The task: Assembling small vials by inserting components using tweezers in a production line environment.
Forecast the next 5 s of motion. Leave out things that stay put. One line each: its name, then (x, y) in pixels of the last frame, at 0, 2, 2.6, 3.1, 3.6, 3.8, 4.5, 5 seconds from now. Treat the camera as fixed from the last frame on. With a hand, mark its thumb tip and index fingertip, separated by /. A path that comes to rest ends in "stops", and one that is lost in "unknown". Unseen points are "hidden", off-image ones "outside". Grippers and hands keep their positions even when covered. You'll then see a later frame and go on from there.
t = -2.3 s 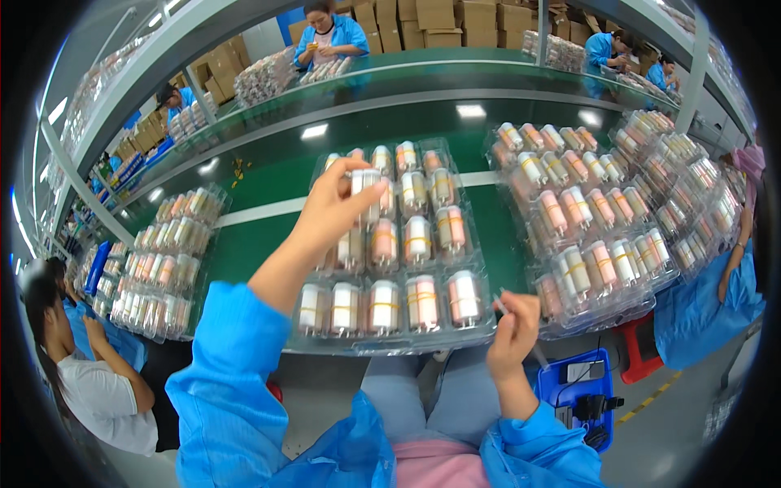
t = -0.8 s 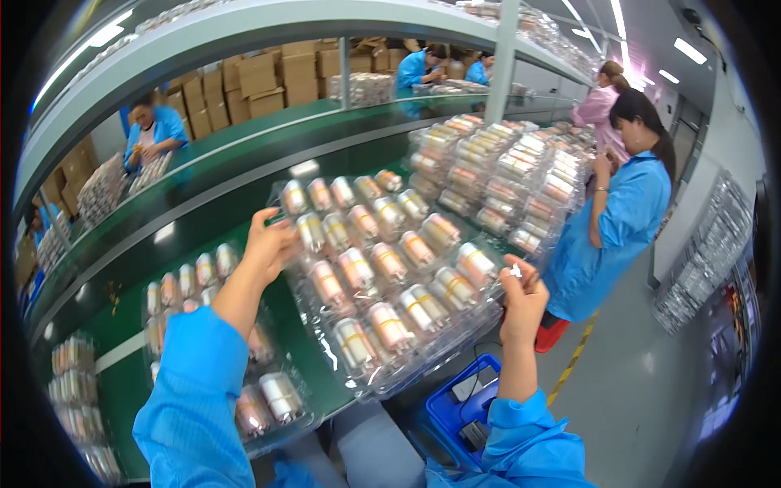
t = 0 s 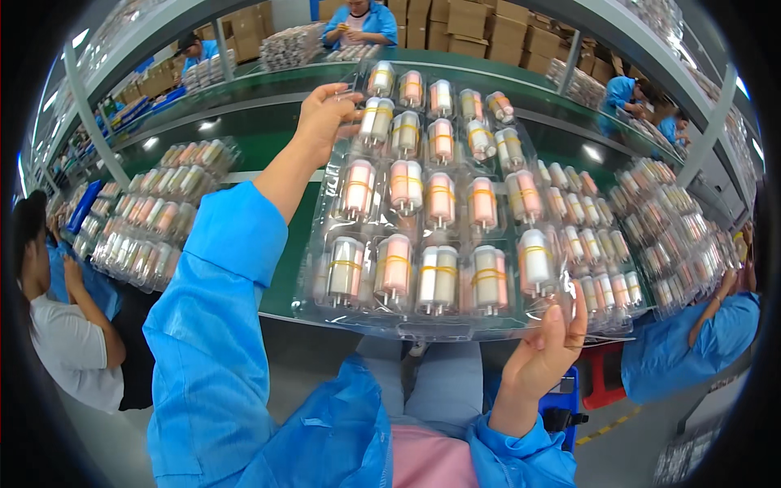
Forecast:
clear plastic tray of vials: (433, 195) (403, 232) stops
metal tweezers with white tips: hidden hidden hidden (530, 396) (488, 380) (484, 378) (551, 363) (565, 363)
rubber-banded bundle of vials: (345, 268) (315, 269) (315, 269) (315, 269) (315, 269) (325, 269) (383, 380) (402, 377)
left hand: (354, 108)/(346, 87) outside outside/(261, 457) outside (331, 260)/(317, 231) (337, 273)/(328, 250) (416, 402)/(410, 372) (428, 385)/(420, 373)

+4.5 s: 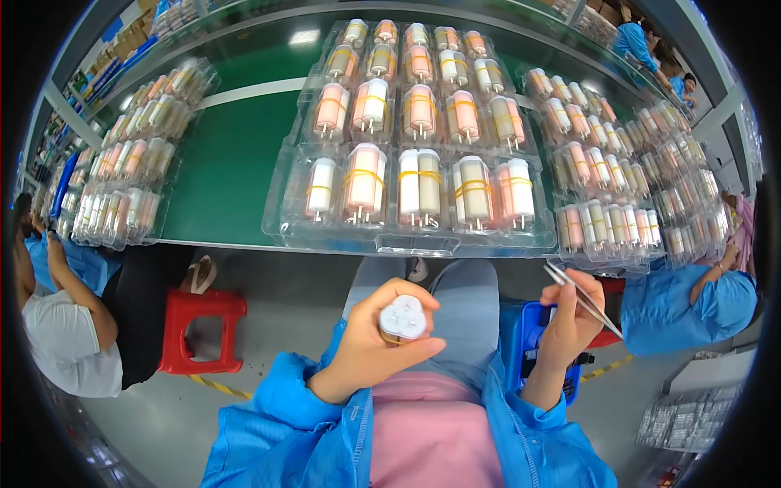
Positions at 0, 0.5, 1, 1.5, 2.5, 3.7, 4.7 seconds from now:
metal tweezers with white tips: (583, 299) (603, 301) (509, 321) (500, 312) (500, 309) (501, 315) (516, 342)
rubber-banded bundle of vials: (403, 320) (424, 314) (434, 335) (435, 339) (434, 340) stops
left hand: (440, 345)/(433, 306) (452, 321)/(443, 308) (464, 351)/(456, 333) (464, 363)/(467, 340) (461, 366)/(466, 338) (454, 372)/(465, 344) (447, 360)/(456, 340)
right hand: (564, 283)/(567, 273) (593, 292)/(590, 278) (451, 349)/(452, 323) (450, 339)/(450, 317) (446, 337)/(448, 316) (450, 340)/(451, 323) (438, 352)/(444, 343)

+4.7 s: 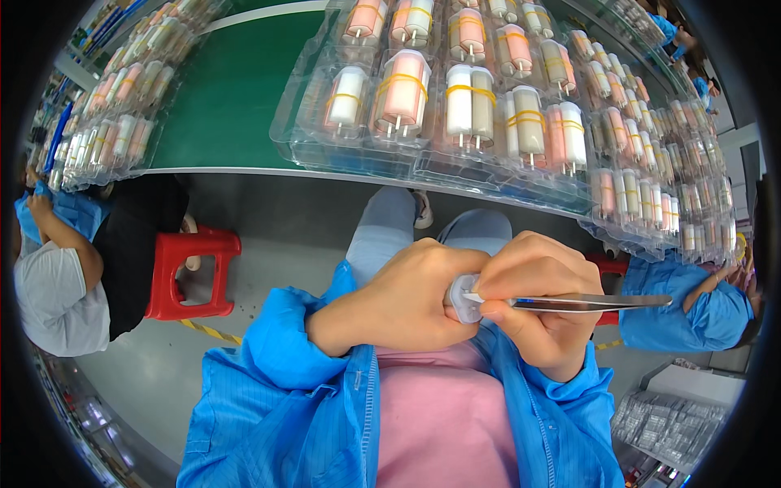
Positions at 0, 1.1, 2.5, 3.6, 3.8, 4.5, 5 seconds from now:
metal tweezers with white tips: (571, 303) (564, 281) (571, 301) (559, 319) (560, 317) (559, 304) (562, 310)
left hand: (476, 317)/(488, 294) (478, 331)/(491, 306) (486, 302)/(482, 279) unknown
right hand: (479, 307)/(490, 296) (486, 303)/(494, 283) (509, 312)/(522, 283) (476, 331)/(495, 302) (478, 331)/(495, 303) (482, 318)/(497, 293) (481, 323)/(495, 306)

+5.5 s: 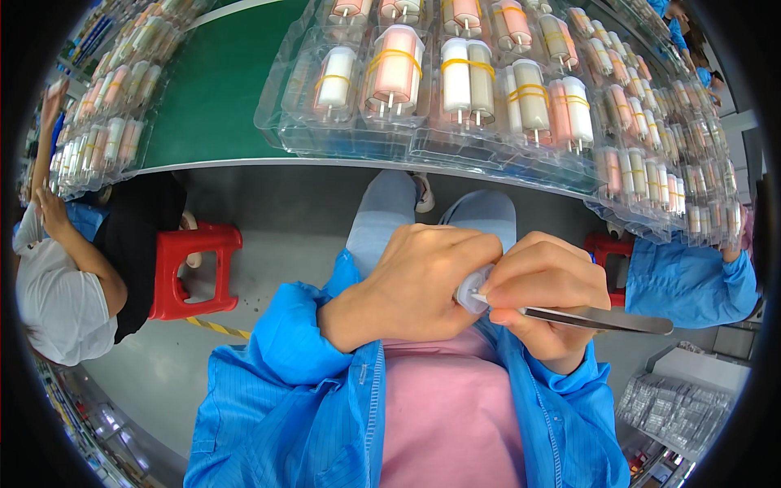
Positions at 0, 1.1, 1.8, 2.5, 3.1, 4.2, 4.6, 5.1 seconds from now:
metal tweezers with white tips: (574, 316) (598, 285) (580, 303) (576, 269) (563, 286) (556, 278) stops
rubber-banded bundle of vials: (475, 290) (463, 272) (468, 264) (470, 267) (469, 267) stops
left hand: (489, 296)/(485, 271) (478, 255)/(470, 253) (501, 278)/(483, 262) (505, 291)/(492, 271) (498, 261)/(481, 249) (496, 260)/(476, 246) stops
right hand: (481, 319)/(500, 298) (564, 297)/(564, 259) (534, 324)/(539, 273) (547, 287)/(547, 239) (498, 284)/(508, 259) (503, 278)/(503, 257) (505, 274)/(507, 253) (496, 279)/(500, 258)

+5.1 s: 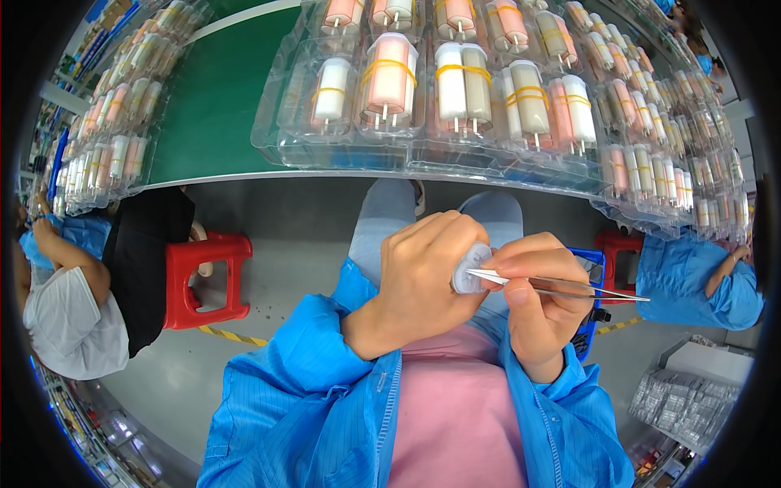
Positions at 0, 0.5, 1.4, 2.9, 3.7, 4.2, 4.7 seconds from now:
metal tweezers with white tips: (558, 285) (558, 282) (558, 289) (579, 281) (573, 284) stops
left hand: (497, 265)/(478, 252) (496, 267)/(478, 253) (499, 270)/(477, 258) (490, 286)/(484, 269) (491, 283)/(485, 264) stops
right hand: (499, 287)/(502, 266) (506, 285)/(506, 264) (491, 285)/(498, 270) (531, 285)/(531, 254) (507, 279)/(517, 257) (506, 278)/(514, 258) (491, 279)/(505, 262)

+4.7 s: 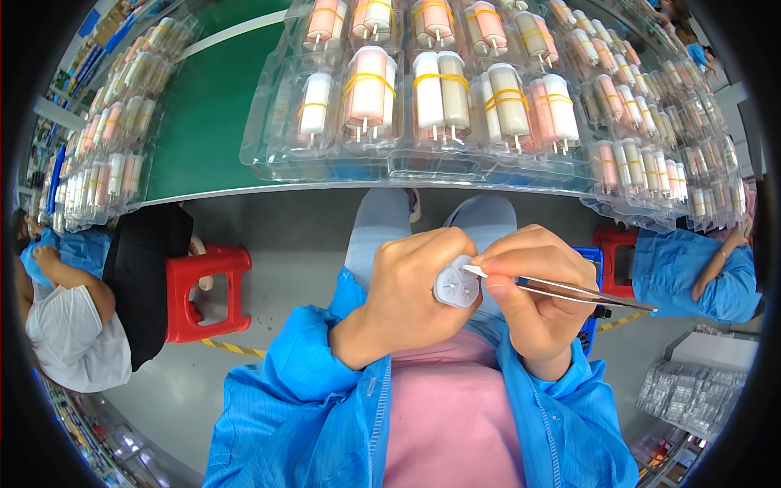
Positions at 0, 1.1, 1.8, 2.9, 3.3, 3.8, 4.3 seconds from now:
metal tweezers with white tips: (559, 288) (578, 276) (578, 276) (564, 285) (559, 285) (554, 304) (589, 265)
rubber-banded bundle of vials: (456, 282) (454, 279) (471, 263) stops
left hand: (481, 280)/(470, 265) (487, 278)/(474, 267) (495, 274)/(477, 227) (491, 273)/(486, 240) (482, 271)/(482, 241) (469, 264)/(477, 233) (499, 278)/(488, 243)
right hand: (478, 281)/(490, 264) (527, 289)/(532, 240) (527, 278)/(529, 246) (492, 279)/(500, 259) (482, 274)/(491, 261) (471, 272)/(483, 263) (550, 268)/(550, 230)

